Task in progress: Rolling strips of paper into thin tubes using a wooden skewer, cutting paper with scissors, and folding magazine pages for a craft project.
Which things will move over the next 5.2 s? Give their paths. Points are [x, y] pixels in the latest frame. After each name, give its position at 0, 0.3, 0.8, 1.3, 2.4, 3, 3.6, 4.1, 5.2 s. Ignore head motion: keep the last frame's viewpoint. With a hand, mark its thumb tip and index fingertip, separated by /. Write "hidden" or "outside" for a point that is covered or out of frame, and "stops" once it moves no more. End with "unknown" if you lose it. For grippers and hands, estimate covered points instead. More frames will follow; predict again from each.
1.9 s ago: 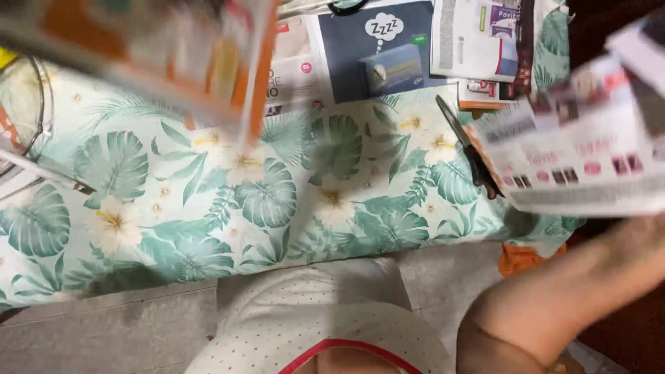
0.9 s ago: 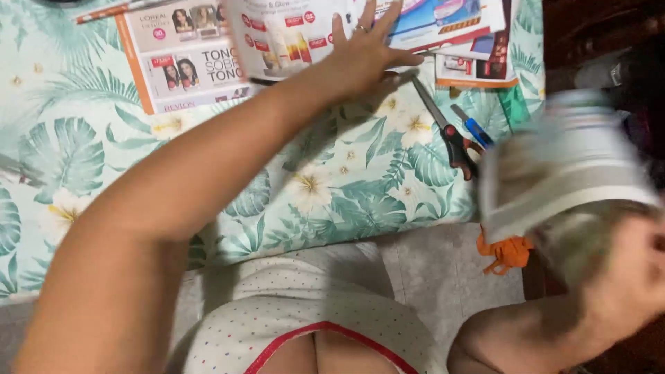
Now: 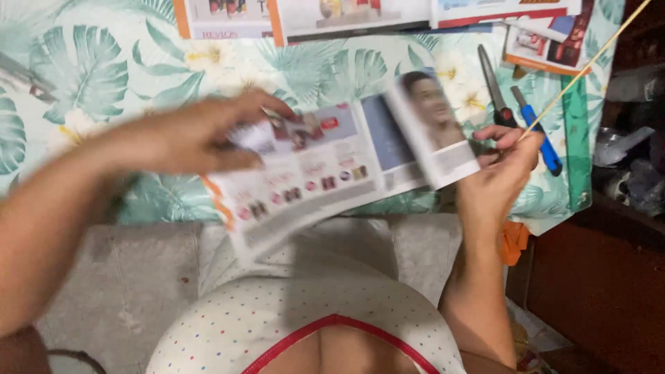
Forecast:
magazine strip with Colorsilk and blue melatonin ads: [348, 161] [276, 145] [244, 113] [253, 114] [271, 112] stops
thin wooden skewer: [584, 71] [508, 73] [408, 77] [372, 157] [401, 161] [403, 157] [404, 156] [459, 149] [401, 156]
left hand: [253, 158]/[289, 126] [148, 114]/[193, 82] [326, 181]/[330, 171] [345, 171]/[342, 172] [356, 167]/[362, 165] [357, 164]/[360, 159] [341, 156]/[370, 162] [341, 159]/[366, 157] [350, 163]/[348, 169]
right hand: [461, 141]/[502, 146] [421, 171]/[456, 173] [429, 123]/[432, 116] [389, 144]/[387, 148] [403, 165]/[405, 159] [404, 151]/[406, 151] [406, 150]/[409, 153] [383, 159]/[388, 161] [405, 155]/[406, 156]

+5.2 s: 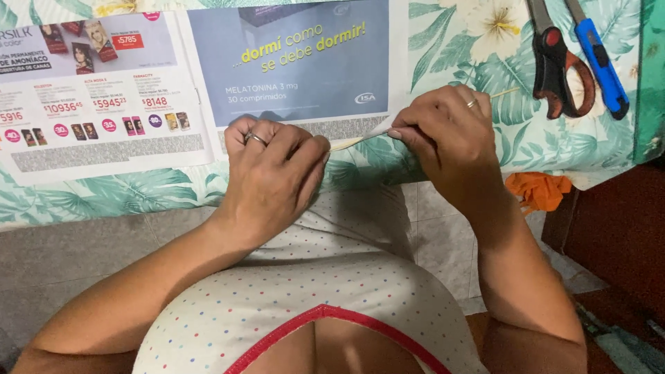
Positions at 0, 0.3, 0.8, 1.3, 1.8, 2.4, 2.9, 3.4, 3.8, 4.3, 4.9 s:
thin wooden skewer: [389, 129] [391, 126] [393, 124] [466, 107] [465, 107] [503, 100] [508, 96] [422, 114] [416, 115] [443, 105] [426, 104]
left hand: [321, 144]/[319, 152] [341, 143]/[317, 152] [338, 128]/[321, 146] [336, 128]/[322, 144] [325, 137]/[341, 148] [339, 132]/[336, 144] [333, 133]/[338, 140] [316, 138]/[343, 137] [345, 149]/[359, 125] [337, 151]/[353, 123] [309, 141]/[313, 115]
right hand: [395, 127]/[397, 127] [393, 124]/[399, 125] [384, 134]/[377, 134] [363, 132]/[359, 141] [364, 129]/[360, 137] [378, 120]/[392, 125] [380, 121]/[395, 123] [374, 121]/[400, 121] [377, 112]/[401, 118] [385, 139]/[386, 124] [344, 162]/[351, 124]

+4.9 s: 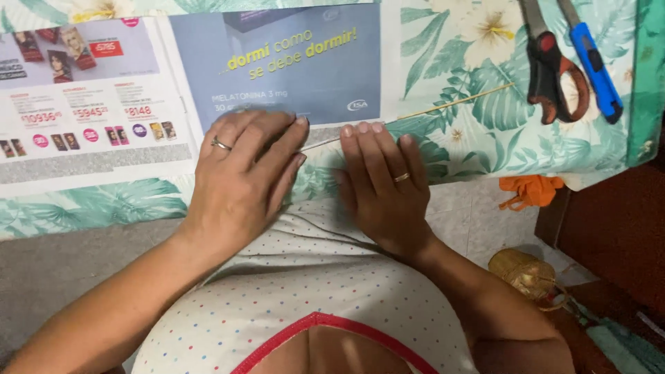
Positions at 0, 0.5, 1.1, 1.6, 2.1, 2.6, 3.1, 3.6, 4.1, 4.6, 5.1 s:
magazine strip with Colorsilk and blue melatonin ads: [185, 91] [177, 94] [177, 92] [171, 90] [174, 90] [165, 86] [156, 82] [164, 82] stops
thin wooden skewer: [421, 112] [414, 110] [412, 100] [410, 90] [407, 82] [399, 75] [376, 78] [386, 77] stops
left hand: [300, 151]/[305, 125] [291, 161]/[289, 146] [288, 161]/[288, 137] [266, 158]/[267, 132] [267, 158]/[265, 125] [245, 158]/[233, 117] [175, 169]/[157, 174] [187, 164]/[170, 151] [164, 150]/[167, 143] [179, 163]/[176, 152] [188, 169]/[174, 149]
right hand: [337, 171]/[344, 132] [338, 158]/[331, 133] [318, 166]/[323, 117] [317, 154]/[316, 119] [303, 161]/[307, 113] [294, 155]/[301, 110] [288, 152]/[297, 108] [294, 148]/[299, 109] [301, 152]/[292, 123] [295, 147]/[290, 120] [290, 147]/[288, 115]

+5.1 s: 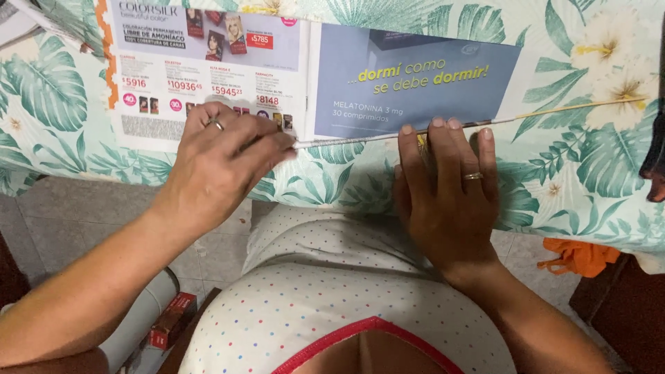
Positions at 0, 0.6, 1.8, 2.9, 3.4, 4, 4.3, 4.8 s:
thin wooden skewer: [523, 117] [521, 117] [519, 115] [520, 112] [523, 107] [524, 102] [526, 105] [530, 102]
left hand: [293, 159]/[291, 139] [281, 164]/[287, 142] [283, 147]/[285, 145] [287, 147]/[274, 137] [279, 144]/[275, 136] [294, 154]/[288, 131] [282, 138]/[287, 135] [275, 131]/[277, 129]
right hand: [402, 163]/[406, 132] [403, 164]/[406, 132] [400, 162]/[407, 132] [401, 164]/[394, 132] [403, 158]/[393, 126] [389, 161]/[383, 131] [388, 162]/[386, 133] [397, 158]/[385, 126]

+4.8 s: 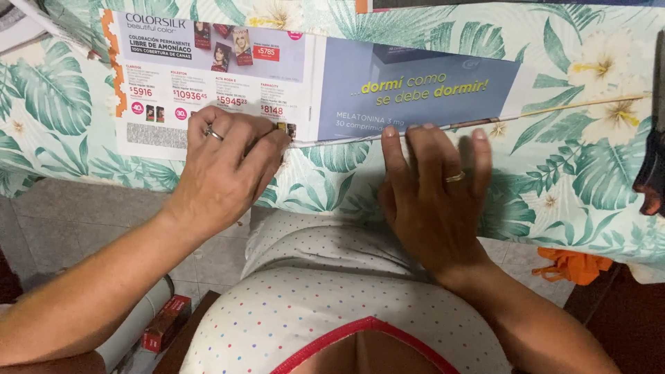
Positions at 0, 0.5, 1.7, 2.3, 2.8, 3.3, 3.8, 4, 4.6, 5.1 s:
magazine strip with Colorsilk and blue melatonin ads: [313, 86] [313, 84] [314, 81] [315, 78] [306, 78] [267, 42] [260, 19] [262, 25] [272, 40] [209, 8]
thin wooden skewer: [532, 114] [533, 108] [534, 94] [539, 86] [542, 88] [490, 151] [443, 209] [454, 211] [434, 215] hidden
left hand: [280, 137]/[283, 134] [291, 141]/[283, 134] [265, 136]/[267, 126] [261, 129]/[255, 117] [313, 197]/[318, 169] [262, 127]/[274, 124] [242, 104]/[242, 105] [242, 108]/[246, 103] [256, 108]/[257, 97] [194, 84]/[201, 83]
right hand: [401, 166]/[390, 134] [393, 165]/[387, 124] [388, 153]/[384, 111] [389, 121]/[383, 109] [386, 114]/[382, 110] [335, 160]/[330, 141] [448, 204]/[453, 196] [441, 210]/[462, 203] [441, 218]/[440, 213] outside

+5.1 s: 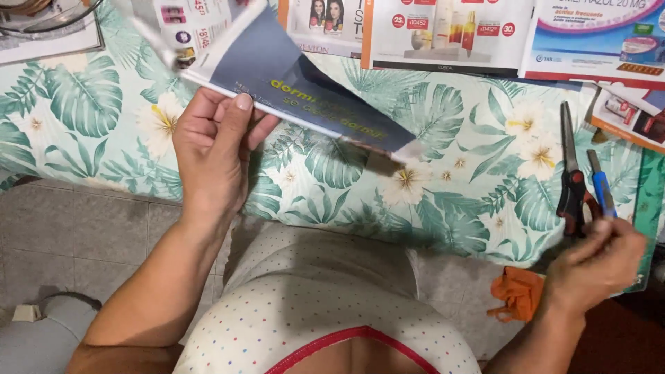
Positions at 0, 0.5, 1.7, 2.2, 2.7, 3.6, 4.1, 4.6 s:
magazine strip with Colorsilk and blue melatonin ads: [244, 50] [350, 99] [597, 36] outside stops
magazine strip with Stomacine and Dove ads: [525, 37] [525, 37] [555, 22] [451, 117] [356, 137] [360, 142] hidden hidden
left hand: [244, 99]/[247, 99] [344, 158]/[345, 120] [403, 68]/[409, 22] [320, 164]/[318, 106] [317, 205]/[326, 166] [355, 50]/[366, 19] [315, 30]/[355, 23] [350, 29]/[348, 20]
right hand: [601, 220]/[599, 221] [479, 185]/[486, 159] outside outside [396, 196]/[381, 197] [462, 167]/[509, 173] unknown

